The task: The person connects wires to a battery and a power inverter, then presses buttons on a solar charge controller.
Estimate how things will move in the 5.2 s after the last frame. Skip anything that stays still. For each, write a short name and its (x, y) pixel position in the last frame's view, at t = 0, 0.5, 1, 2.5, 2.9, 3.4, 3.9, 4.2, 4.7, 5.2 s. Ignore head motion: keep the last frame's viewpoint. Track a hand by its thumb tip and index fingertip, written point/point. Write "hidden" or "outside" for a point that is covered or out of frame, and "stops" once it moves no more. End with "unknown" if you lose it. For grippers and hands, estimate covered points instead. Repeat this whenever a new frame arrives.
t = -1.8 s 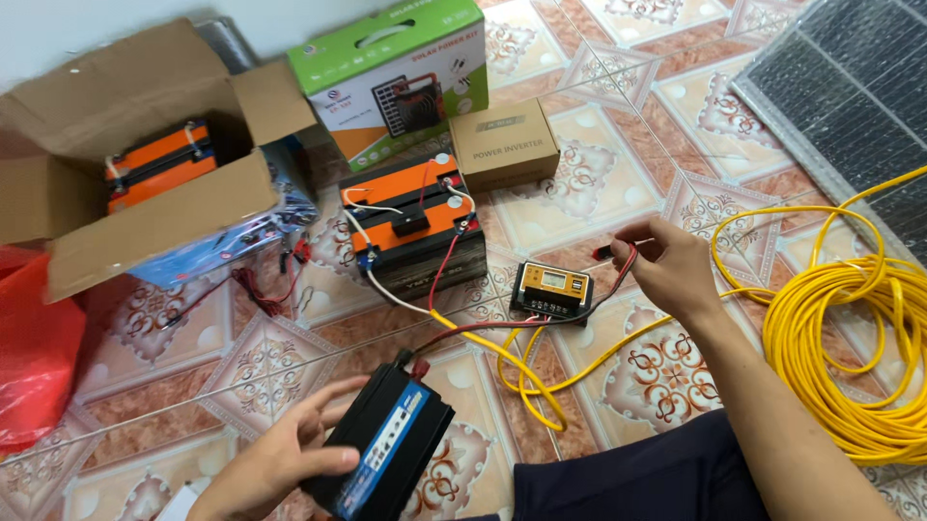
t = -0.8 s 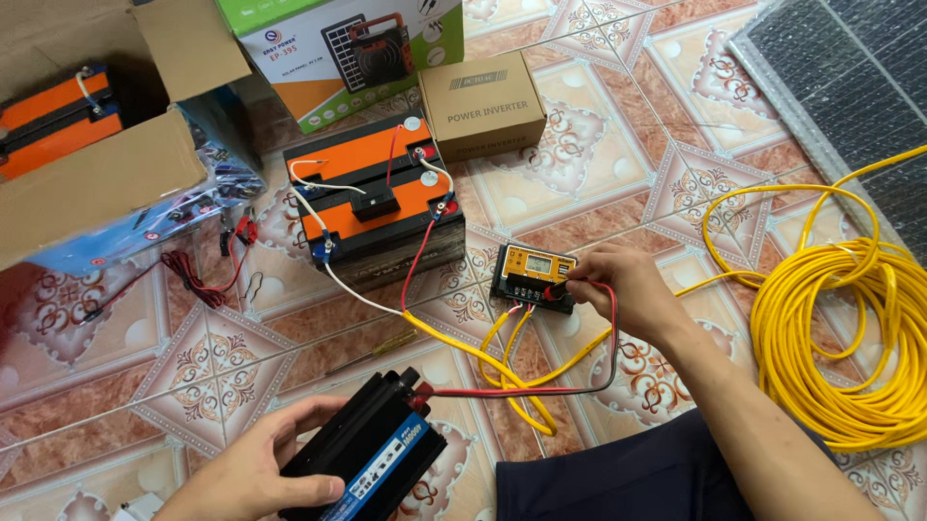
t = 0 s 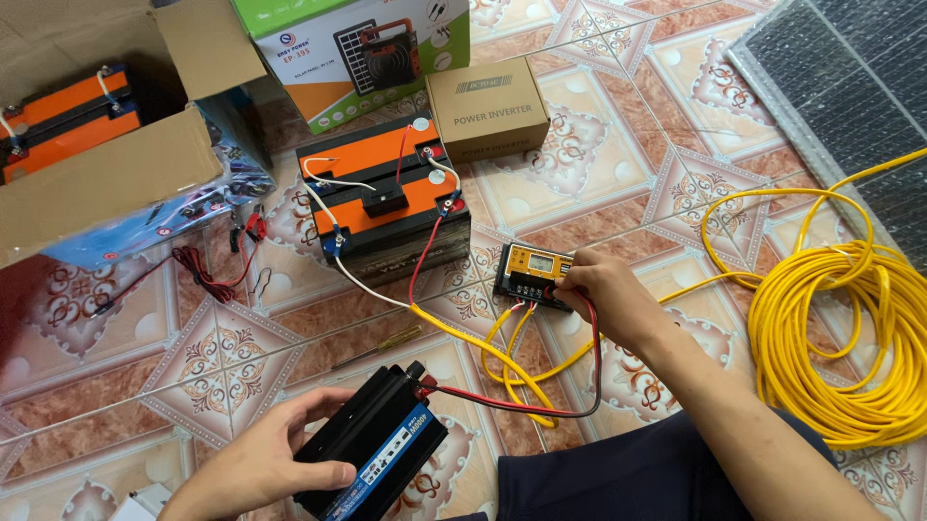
black power inverter with blue label: (369, 446) (346, 438) (296, 446) (256, 463) stops
red and black cable with car plug: (569, 292) (628, 246) (597, 279) (427, 463) (392, 379) (415, 361) (425, 365) (410, 364) (389, 357) (425, 300)
orange and black solar charge controller: (536, 274) (536, 274) (536, 274) (536, 274) (536, 274) (535, 276) (540, 275) (550, 273) (639, 289) (585, 342)
left hand: (353, 473)/(364, 399) (329, 453)/(337, 395) (275, 442)/(304, 406) (428, 478)/(415, 506) (385, 411)/(399, 412) (411, 382)/(422, 397) (415, 389)/(425, 400) (405, 381)/(398, 402) (364, 391)/(361, 411) (523, 388)/(476, 338)
right hand: (550, 292)/(556, 297) (617, 248)/(610, 238) (584, 292)/(593, 295) (593, 337)/(595, 270) (567, 336)/(552, 299) (587, 309)/(559, 298) (560, 319)/(568, 243) (569, 314)/(571, 254) (657, 357)/(707, 262) (625, 399)/(651, 302)

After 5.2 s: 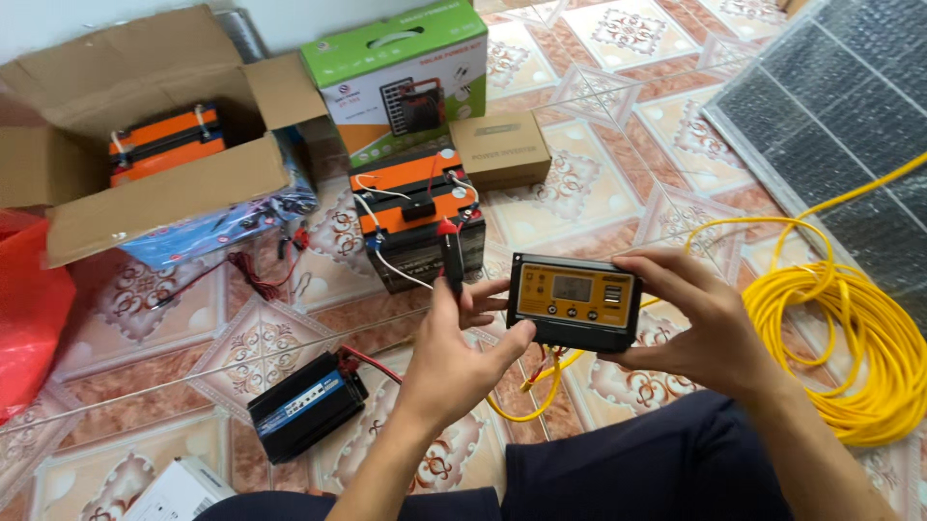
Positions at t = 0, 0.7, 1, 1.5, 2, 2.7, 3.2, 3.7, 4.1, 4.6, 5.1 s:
red and black cable with car plug: (452, 258) (414, 261) (408, 270) stops
orange and black solar charge controller: (574, 302) (522, 303) (517, 305) stops
left hand: (524, 323)/(489, 292) (505, 311)/(446, 296) (501, 317)/(444, 301) stops
right hand: (607, 349)/(621, 261) (552, 348)/(559, 264) (549, 350)/(558, 263) (548, 354)/(556, 263) stops

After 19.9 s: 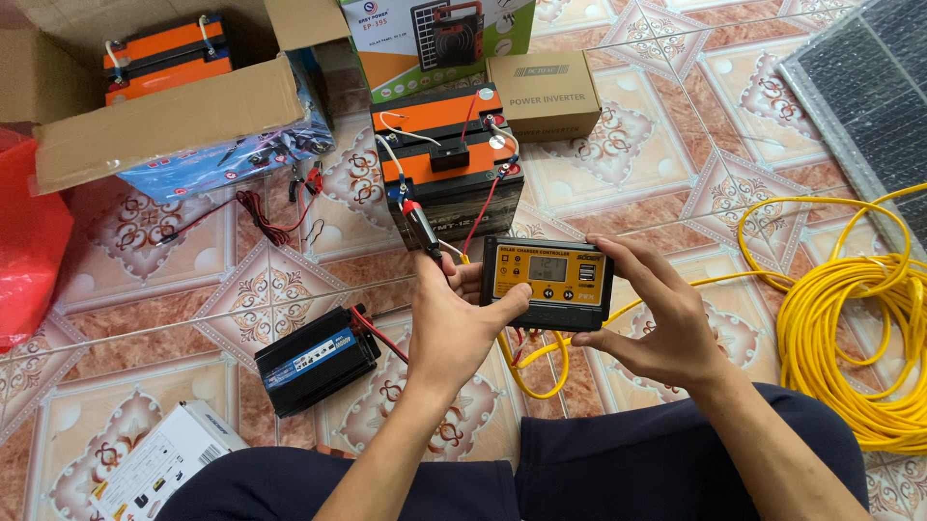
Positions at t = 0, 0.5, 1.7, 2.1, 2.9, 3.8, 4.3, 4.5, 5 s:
red and black cable with car plug: (422, 229) (415, 232) (435, 244) (435, 241) (431, 239) (406, 240) (406, 239) (408, 234) (421, 238)
left hand: (532, 286)/(462, 268) (498, 260)/(452, 266) (544, 307)/(477, 287) (542, 307)/(474, 287) (536, 305)/(468, 278) (488, 280)/(439, 267) (488, 281)/(442, 268) (493, 280)/(443, 267) (514, 297)/(455, 275)
right hand: (576, 334)/(601, 242) (574, 334)/(598, 240) (564, 345)/(587, 252) (565, 341)/(587, 251) (566, 342)/(588, 249) (570, 329)/(558, 289) (567, 335)/(556, 294) (570, 336)/(586, 271) (562, 339)/(599, 271)

